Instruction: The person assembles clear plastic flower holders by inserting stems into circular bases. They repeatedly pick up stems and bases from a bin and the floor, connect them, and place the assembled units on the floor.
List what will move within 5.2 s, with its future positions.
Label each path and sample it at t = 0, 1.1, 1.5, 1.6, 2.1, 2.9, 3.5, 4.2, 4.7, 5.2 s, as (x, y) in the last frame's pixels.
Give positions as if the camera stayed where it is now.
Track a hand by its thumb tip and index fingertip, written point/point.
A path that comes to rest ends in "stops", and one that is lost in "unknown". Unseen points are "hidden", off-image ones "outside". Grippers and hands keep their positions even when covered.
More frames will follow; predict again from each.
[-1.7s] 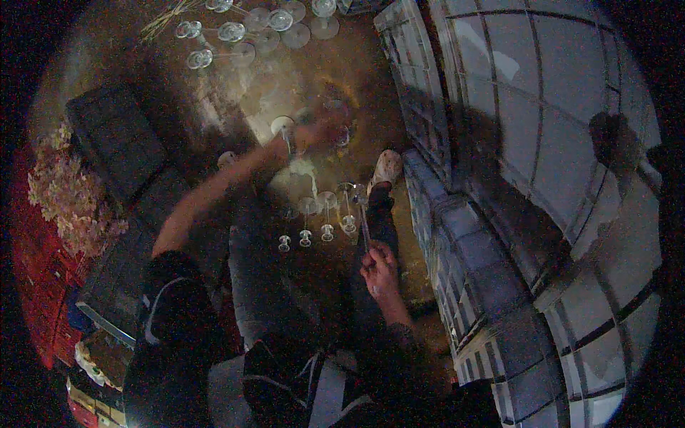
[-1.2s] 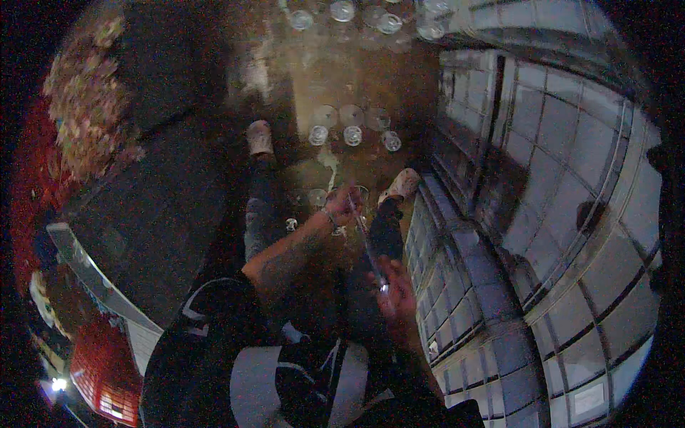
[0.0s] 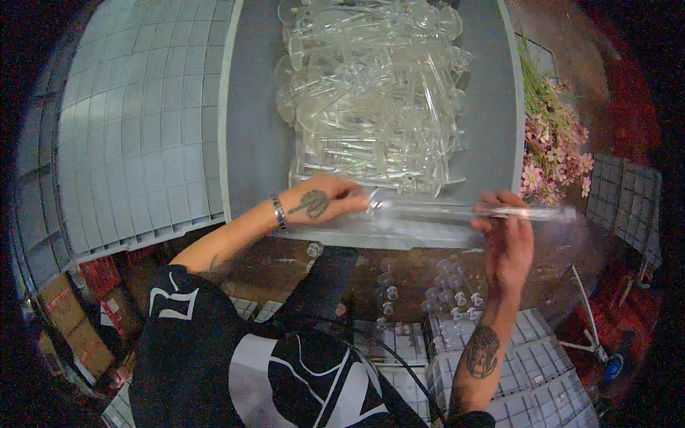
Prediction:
medium clear plastic holder: (466, 211) (487, 180) (479, 179) (474, 177) (423, 195) (393, 356) (362, 352) (345, 301) (351, 299) (383, 323)
short clear plastic holder: hidden hidden (339, 183) (333, 177) (321, 241) (353, 334) (342, 298) (304, 226) (303, 238) (308, 250)
tall clear plastic holder: hidden (361, 185) (361, 170) (359, 162) (353, 178) (389, 331) (364, 297) (321, 220) (323, 228) (327, 239)
short clear plastic holder: hidden hidden (347, 162) (348, 165) (326, 205) (374, 331) (352, 296) (307, 224) (309, 233) (314, 245)
left hand: (366, 199)/(359, 196) (344, 195)/(347, 169) (336, 181)/(336, 174) (331, 178)/(335, 171) (296, 231)/(325, 216) (384, 341)/(370, 335) (351, 303)/(349, 298) (317, 227)/(310, 220) (317, 235)/(306, 231) (309, 255)/(310, 245)
right hand: (528, 220)/(515, 199) (499, 178)/(500, 171) (490, 173)/(488, 165) (489, 172)/(489, 162) (490, 264)/(498, 241) (398, 350)/(396, 337) (362, 349)/(362, 341) (338, 303)/(337, 299) (349, 303)/(349, 300) (381, 327)/(382, 321)

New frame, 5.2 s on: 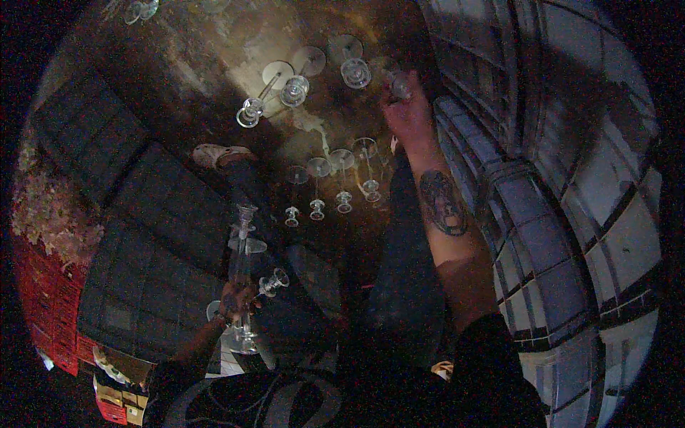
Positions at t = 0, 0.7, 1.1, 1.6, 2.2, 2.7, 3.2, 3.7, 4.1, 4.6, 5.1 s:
medium clear plastic holder: (396, 81) (405, 58) (381, 93) stops
short clear plastic holder: (252, 294) (257, 295) (261, 270) (169, 259) (155, 382) outside (203, 385) (138, 330) (157, 289) (239, 234) (267, 174)
tall clear plastic holder: (242, 270) (247, 271) (251, 256) (114, 323) outside outside outside hidden hidden (394, 164) (365, 131)
short clear plastic holder: (245, 290) (250, 289) (252, 276) (139, 332) outside outside outside hidden outside (451, 215) (395, 178)
left hand: (256, 293)/(255, 282) (254, 284)/(257, 282) (247, 261)/(260, 265) (131, 332)/(140, 321) outside unknown
right hand: (417, 74)/(402, 75) (430, 53)/(408, 47) (441, 128)/(413, 125) (289, 295)/(272, 266) outside/(223, 424) outside outside unknown

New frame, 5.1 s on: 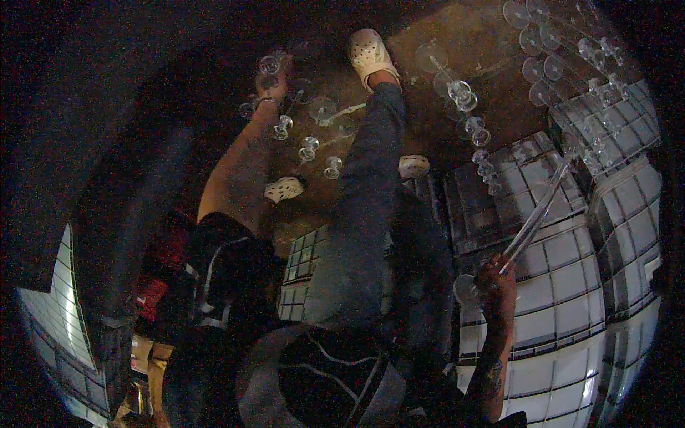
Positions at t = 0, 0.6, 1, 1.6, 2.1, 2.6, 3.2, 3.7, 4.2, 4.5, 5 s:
short clear plastic holder: (283, 62) (280, 75) (240, 139) stops
tall clear plastic holder: (530, 219) (520, 220) (519, 220) (471, 339) outside hidden hidden hidden hidden hidden hidden
short clear plastic holder: (517, 244) (511, 247) (508, 255) (487, 304) (566, 337) hidden hidden hidden hidden hidden hidden
left hand: (295, 62)/(286, 60) (289, 74)/(285, 75) (290, 85)/(293, 85) (484, 353)/(533, 292) unknown
right hand: (491, 266)/(493, 263) (486, 271)/(489, 258) (489, 276)/(488, 262) (441, 332)/(440, 313) (497, 356)/(504, 343) unknown

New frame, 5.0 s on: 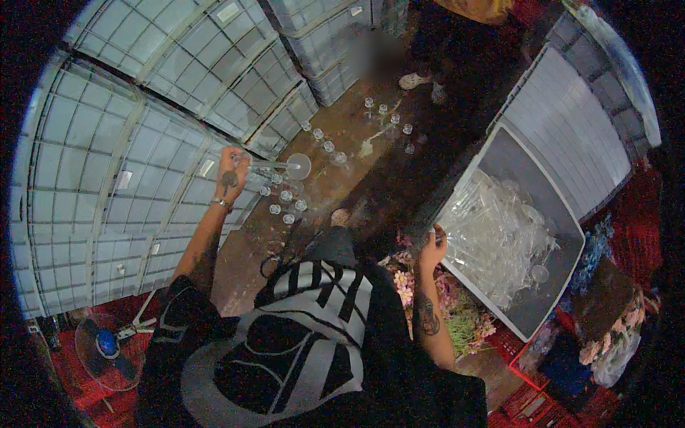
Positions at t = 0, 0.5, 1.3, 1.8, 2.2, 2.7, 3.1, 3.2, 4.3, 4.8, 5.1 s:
tall clear plastic holder: (268, 164) (313, 179) (287, 165) (285, 162) (284, 155) (284, 155) (284, 155) (284, 155) hidden hidden hidden
short clear plastic holder: (446, 209) (463, 226) (517, 270) (505, 264) (461, 245) (422, 193) (356, 193) (351, 192) (398, 139) (401, 132) (401, 132)
left hand: (247, 161)/(239, 154) (307, 186)/(303, 176) (282, 172)/(280, 163) (273, 167)/(271, 161) (306, 182)/(307, 175) (421, 220)/(422, 223) (354, 201)/(353, 207) (348, 196)/(348, 203) (394, 140)/(394, 147) (382, 135)/(380, 134) (441, 133)/(440, 135)
right hand: (431, 231)/(434, 225) (438, 251)/(442, 245) (466, 276)/(480, 273) (459, 265)/(469, 267) (429, 263)/(446, 262) (411, 233)/(426, 229) (419, 227)/(429, 222) (421, 222)/(431, 215) (417, 299)/(428, 303) (408, 252)/(417, 253) (409, 231)/(416, 226)

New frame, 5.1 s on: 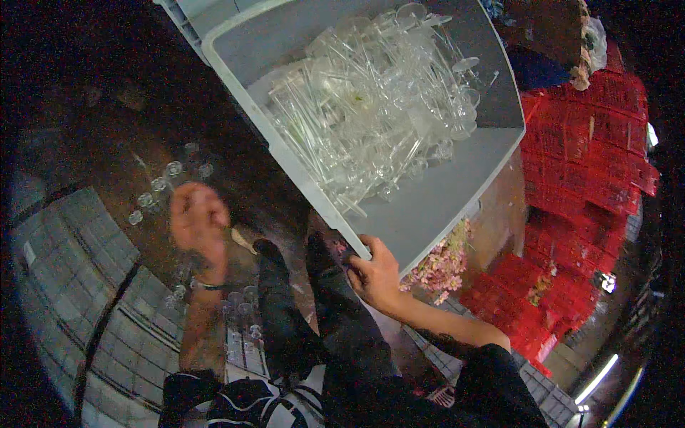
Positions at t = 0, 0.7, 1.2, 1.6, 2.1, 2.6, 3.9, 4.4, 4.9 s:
tall clear plastic holder: hidden hidden hidden (381, 164) (413, 209) (431, 240) (172, 319) (254, 292) (276, 289)
medium clear plastic holder: hidden hidden hidden (365, 170) (396, 198) (428, 206) (385, 196) (434, 214) (443, 197)
left hand: (198, 191)/(202, 187) (331, 161)/(312, 155) (376, 171)/(371, 153) (370, 170)/(365, 167) (417, 168)/(413, 177) (429, 260)/(419, 238) (163, 309)/(164, 307) (256, 286)/(257, 285) (284, 300)/(278, 291)
right hand: (352, 271)/(348, 260) (394, 256)/(400, 246) (430, 195)/(433, 191) (432, 196)/(435, 192) (433, 195)/(434, 189) (439, 212)/(420, 188) (364, 236)/(362, 231) (404, 233)/(408, 218) (428, 210)/(428, 189)

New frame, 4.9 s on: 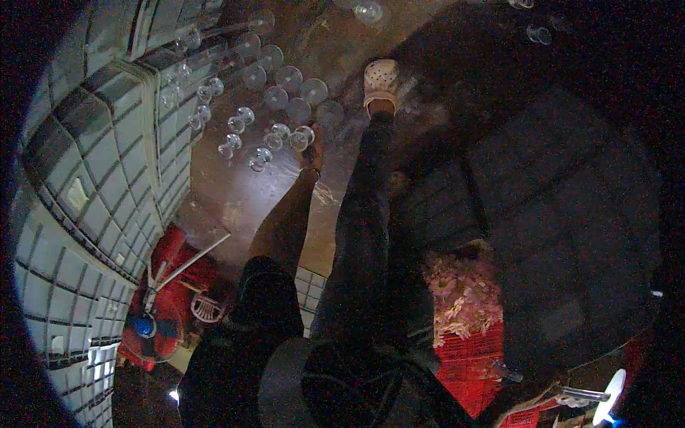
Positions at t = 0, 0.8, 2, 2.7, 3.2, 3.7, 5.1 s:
medium clear plastic holder: (562, 389) (574, 365) (502, 210) outside outside outside (371, 44)
left hand: (292, 138)/(304, 126) (316, 139)/(326, 132) (475, 266)/(468, 266) outside outside outside (367, 39)/(364, 46)
right hand: (544, 373)/(560, 370) (551, 363)/(570, 356) (521, 328)/(527, 324) (485, 353)/(513, 358) (489, 360)/(518, 360) (491, 361)/(519, 363) (498, 347)/(524, 348)

